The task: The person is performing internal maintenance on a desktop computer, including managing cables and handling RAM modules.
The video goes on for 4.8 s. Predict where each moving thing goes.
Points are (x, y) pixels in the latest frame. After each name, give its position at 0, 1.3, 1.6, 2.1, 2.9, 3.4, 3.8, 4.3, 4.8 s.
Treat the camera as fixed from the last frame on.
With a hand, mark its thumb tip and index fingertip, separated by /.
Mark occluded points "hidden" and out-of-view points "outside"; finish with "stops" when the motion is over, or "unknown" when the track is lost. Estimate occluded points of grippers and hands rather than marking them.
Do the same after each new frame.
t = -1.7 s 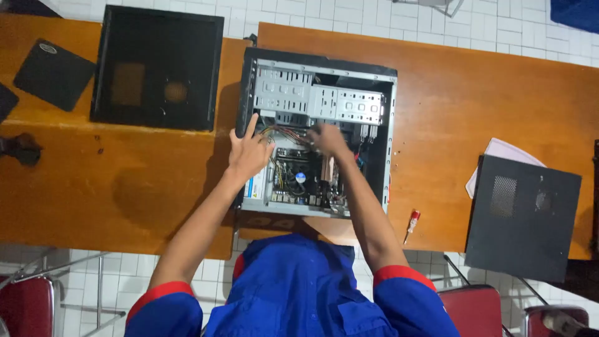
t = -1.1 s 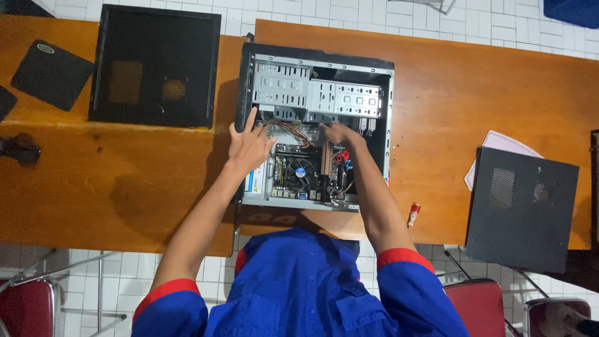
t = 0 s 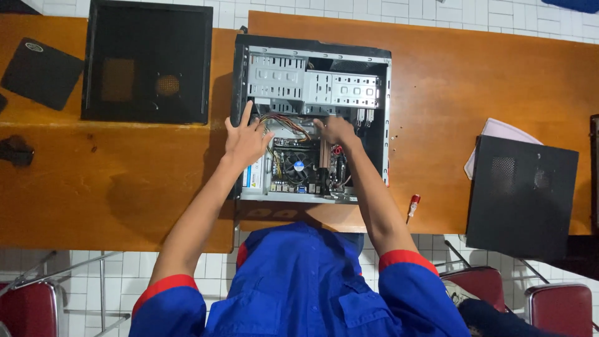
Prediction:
left hand: (275, 131)/(263, 127) (275, 133)/(263, 133) (278, 137)/(269, 136) (286, 136)/(275, 132) (286, 137)/(272, 134) (286, 136)/(272, 135) (287, 137)/(273, 133) (340, 152)/(341, 143) (337, 153)/(337, 146)
right hand: (315, 119)/(327, 132) (303, 136)/(301, 134) (372, 118)/(373, 112) (378, 146)/(389, 129) (378, 149)/(388, 129) (378, 149)/(387, 129) (380, 148)/(388, 134) (390, 148)/(389, 147) (390, 148)/(389, 147)

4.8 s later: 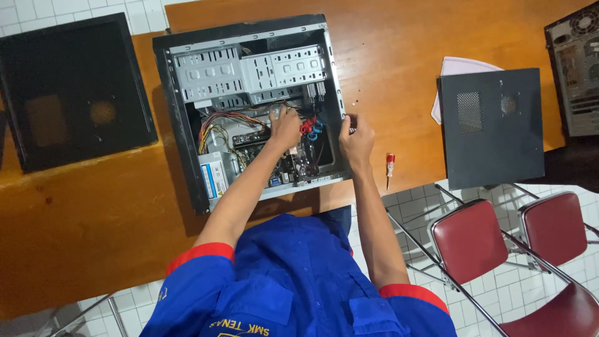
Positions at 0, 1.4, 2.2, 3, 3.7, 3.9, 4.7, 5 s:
left hand: (300, 134)/(299, 127) (301, 128)/(308, 116) (239, 118)/(235, 104) (207, 129)/(206, 126) (206, 130)/(206, 127) (206, 130)/(205, 127) (200, 131)/(202, 130) (198, 132)/(203, 132)
right hand: (348, 117)/(347, 115) (346, 116)/(346, 115) (322, 128)/(320, 123) (312, 139)/(311, 127) (313, 134)/(313, 126) (309, 138)/(312, 127) stops

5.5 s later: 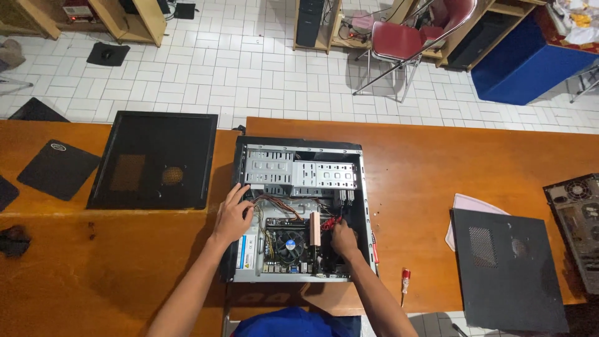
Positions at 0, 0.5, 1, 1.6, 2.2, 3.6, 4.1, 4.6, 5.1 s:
right hand: (336, 234)/(338, 230) (338, 239)/(340, 234) (336, 238)/(338, 230) (313, 238)/(330, 241) (312, 238)/(327, 239) (265, 212)/(267, 215) (264, 209)/(266, 209) (262, 212)/(263, 216) (258, 216)/(261, 219)

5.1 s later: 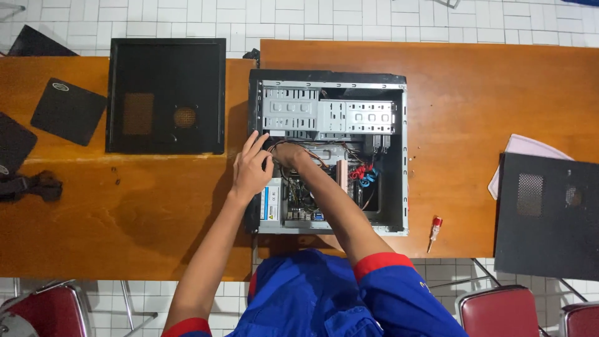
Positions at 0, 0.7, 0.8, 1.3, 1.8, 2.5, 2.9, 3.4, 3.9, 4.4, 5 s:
left hand: (269, 157)/(271, 159) (270, 158)/(271, 160) (269, 158)/(269, 160) (331, 175)/(329, 169) (333, 166)/(328, 164) (326, 164)/(333, 158) (327, 164)/(332, 158) (334, 165)/(339, 154) (326, 173)/(331, 171) (323, 172)/(326, 174) (317, 166)/(323, 161)
right hand: (278, 162)/(282, 164) (288, 169)/(291, 172) (298, 172)/(298, 172) (388, 185)/(403, 171) (391, 181)/(401, 173) (401, 177)/(401, 174) (399, 174)/(398, 173) (399, 175)/(397, 175) (400, 176)/(397, 175) (398, 177)/(396, 176) (395, 178)/(396, 176)

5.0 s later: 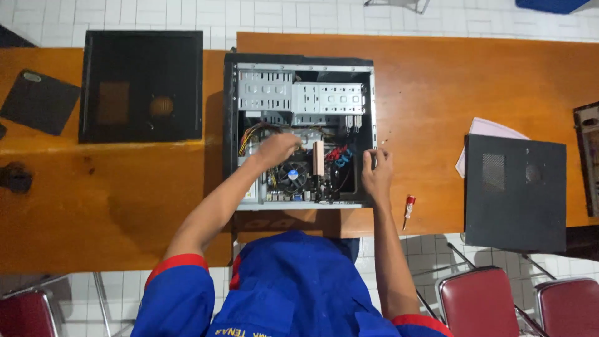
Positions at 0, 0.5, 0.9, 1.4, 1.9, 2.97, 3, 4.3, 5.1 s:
green RAM stick with long white label: hidden (296, 157) (297, 152) (290, 156) (300, 151) (297, 154) (297, 154) (275, 146) (355, 145)
green RAM stick with dark chips: hidden hidden hidden (281, 153) (281, 154) (282, 156) (282, 156) (265, 153) (230, 140)
left hand: (294, 149)/(299, 144) (287, 142)/(284, 132) (295, 149)/(284, 136) (291, 150)/(289, 149) (281, 144)/(290, 146) (280, 145)/(282, 148) (280, 145)/(283, 149) (271, 147)/(267, 142) (240, 139)/(242, 137)
right hand: (366, 153)/(367, 152) (324, 163)/(329, 155) (292, 161)/(293, 165) (292, 162)/(295, 161) (305, 155)/(304, 156) (301, 156)/(299, 156) (301, 156)/(299, 156) (337, 152)/(327, 151) (354, 152)/(352, 145)

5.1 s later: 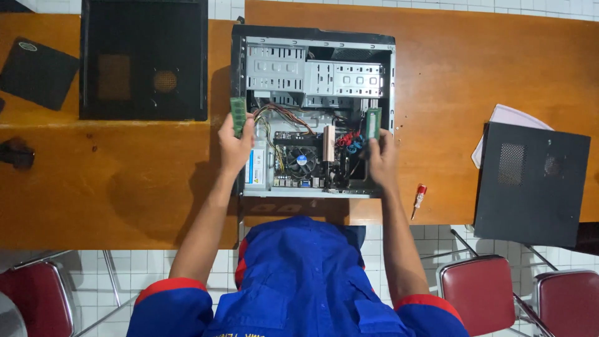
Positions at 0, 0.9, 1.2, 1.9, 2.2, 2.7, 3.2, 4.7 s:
green RAM stick with long white label: (373, 131) (348, 145) (352, 147) (340, 146) (323, 122) (298, 129) (294, 132) (292, 136)
left hand: (250, 121)/(253, 118) (238, 121)/(246, 119) stops
right hand: (372, 138)/(369, 130) (345, 148)/(351, 149) (347, 147)/(351, 148) (347, 142)/(339, 138) (322, 132)/(327, 122) (304, 129)/(300, 124) (302, 133)/(303, 132) (300, 136)/(304, 136)

